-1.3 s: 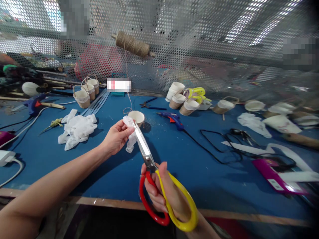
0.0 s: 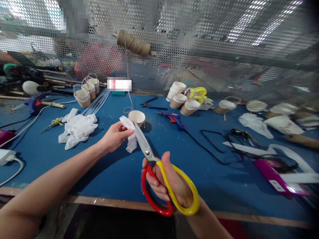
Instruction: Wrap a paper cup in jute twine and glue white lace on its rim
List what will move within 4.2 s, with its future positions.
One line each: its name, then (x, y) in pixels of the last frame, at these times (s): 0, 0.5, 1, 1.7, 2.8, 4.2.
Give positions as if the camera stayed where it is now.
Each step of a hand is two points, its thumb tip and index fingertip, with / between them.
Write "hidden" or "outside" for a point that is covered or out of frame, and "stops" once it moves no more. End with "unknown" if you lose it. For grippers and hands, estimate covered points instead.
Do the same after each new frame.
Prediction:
left hand: (136, 131)/(135, 124) (132, 122)/(134, 124) (132, 121)/(134, 124) (134, 128)/(135, 121) (133, 124)/(131, 125) (135, 127)/(134, 126)
right hand: (165, 148)/(144, 166) (161, 152)/(143, 167) (164, 161)/(143, 169) (169, 167)/(143, 170) (164, 166)/(143, 170) (162, 157)/(144, 169)

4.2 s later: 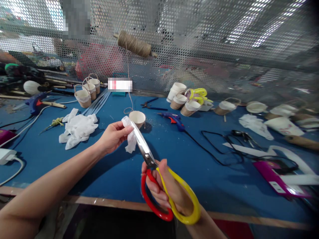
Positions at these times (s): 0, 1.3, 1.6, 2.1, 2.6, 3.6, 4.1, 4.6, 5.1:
scissors with red and yellow handles: (152, 166) (152, 169) (153, 167) (153, 168) (153, 167) (179, 145) (184, 150) stops
white lace strip: (131, 135) (130, 139) (128, 139) (128, 139) (129, 139) (129, 141) (130, 143) (132, 148) (131, 148)
left hand: (136, 128)/(134, 127) (134, 126)/(133, 129) (135, 127)/(134, 130) (135, 128)/(132, 130) (135, 131)/(132, 132) (134, 128)/(130, 131) (135, 133)/(131, 135) (136, 141)/(132, 147) (140, 137)/(136, 143)
right hand: (162, 158)/(144, 169) (165, 170)/(143, 170) (169, 171)/(143, 170) (167, 170)/(144, 170) (160, 166)/(144, 170) (177, 150)/(178, 144) (142, 143)/(146, 142) (135, 137)/(138, 140) (138, 139)/(138, 139)

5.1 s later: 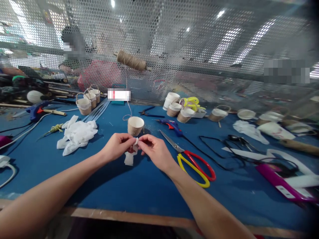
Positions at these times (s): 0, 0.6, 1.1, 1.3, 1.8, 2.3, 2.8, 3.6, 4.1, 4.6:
white lace strip: (131, 152) (132, 153) (149, 138) (160, 131) (151, 141) (126, 162) (135, 159) (132, 152) (135, 152) (135, 152)
white lace strip: hidden hidden (111, 139) (117, 143) (105, 136) (101, 133) stops
left hand: (139, 140)/(136, 147) (137, 137)/(131, 143) (98, 115)/(96, 115) (117, 128)/(113, 126) (115, 124)/(115, 124) (143, 156)/(134, 160) (136, 157)/(137, 156) (110, 150)/(110, 152) (122, 140)/(121, 140) (139, 153)/(137, 140)
right hand: (138, 142)/(138, 143) (138, 144)/(138, 145) (167, 126)/(168, 126) (183, 122)/(185, 122) (164, 127)/(165, 128) (150, 140)/(148, 138) (144, 160)/(147, 158) (152, 153)/(153, 155) (156, 133)/(153, 133) (139, 128)/(137, 128)

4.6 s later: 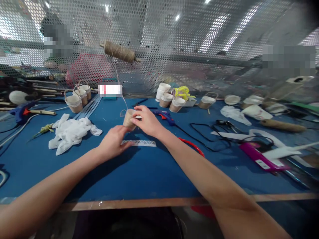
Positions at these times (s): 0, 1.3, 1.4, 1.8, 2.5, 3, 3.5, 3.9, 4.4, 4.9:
twine-wrapped paper cup: (131, 119) (117, 118) (107, 110) (104, 107) (120, 117) (111, 111) (114, 112) (120, 118) (126, 124) (130, 130)
blue hot glue gun: (165, 116) (165, 116) (165, 116) (165, 116) (165, 116) (165, 116) (165, 116) (165, 116) (165, 114) (174, 108)
jute twine strand: (125, 104) (116, 102) (123, 113) (119, 101) (136, 102) (130, 100) (122, 94) (115, 106) stops
left hand: (134, 144)/(132, 132) (122, 122)/(116, 114) (115, 115)/(106, 106) (107, 111)/(99, 105) (117, 117)/(117, 117) (108, 110)/(109, 113) (111, 112)/(114, 114) (120, 118)/(120, 119) (127, 128)/(123, 119) (131, 129)/(129, 122)
right hand: (132, 120)/(130, 120) (123, 126)/(123, 129) (126, 117)/(127, 121) (125, 99)/(125, 97) (161, 104)/(161, 102) (136, 102)/(138, 99) (124, 96)/(125, 94) (138, 94)/(140, 92) (164, 118)/(166, 116) (165, 121)/(164, 125)

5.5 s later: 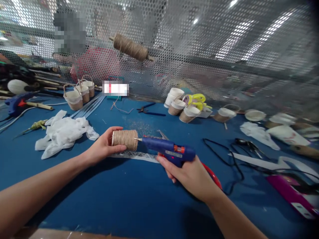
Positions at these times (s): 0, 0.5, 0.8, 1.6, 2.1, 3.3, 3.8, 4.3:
blue hot glue gun: (169, 150) (172, 149) (171, 149) (171, 148) (171, 145) (176, 145) (177, 147) (174, 147)
left hand: (127, 146)/(123, 129) (126, 147)/(124, 131) (126, 147)/(124, 131) (126, 149)/(124, 132) (126, 150)/(126, 133) (125, 155)/(126, 133) stops
right hand: (158, 157)/(161, 161) (160, 156)/(162, 159) (160, 157)/(161, 160) (159, 155)/(177, 173) (161, 155)/(169, 168) (164, 153)/(181, 172) (164, 156)/(187, 179) (164, 155)/(171, 168)

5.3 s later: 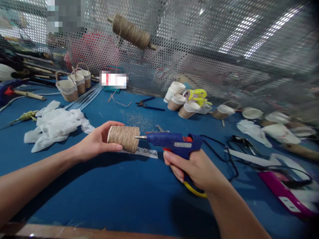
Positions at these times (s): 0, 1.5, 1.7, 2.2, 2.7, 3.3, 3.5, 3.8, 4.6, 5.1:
twine-wrapped paper cup: (124, 138) (124, 138) (124, 138) (124, 137) (124, 137) (124, 139) (124, 138) (124, 139) (118, 128) (124, 123)
blue hot glue gun: (175, 143) (180, 141) (180, 141) (181, 141) (176, 145) (177, 143) (176, 145) (178, 142) (174, 131) (171, 122)
left hand: (124, 148)/(124, 127) (122, 151)/(124, 127) (121, 150)/(123, 126) (121, 150)/(123, 126) (122, 148)/(123, 125) (124, 147)/(124, 131) (123, 144)/(123, 130) (123, 150)/(123, 129) (119, 136)/(115, 121) (124, 132)/(116, 121)
right hand: (162, 151)/(168, 163) (166, 149)/(178, 168) (165, 149)/(185, 174) (166, 149)/(182, 170) (162, 153)/(172, 166) (163, 152)/(171, 166) (163, 155)/(170, 166) (164, 151)/(171, 165) (165, 141)/(162, 144) (166, 124)/(166, 126)

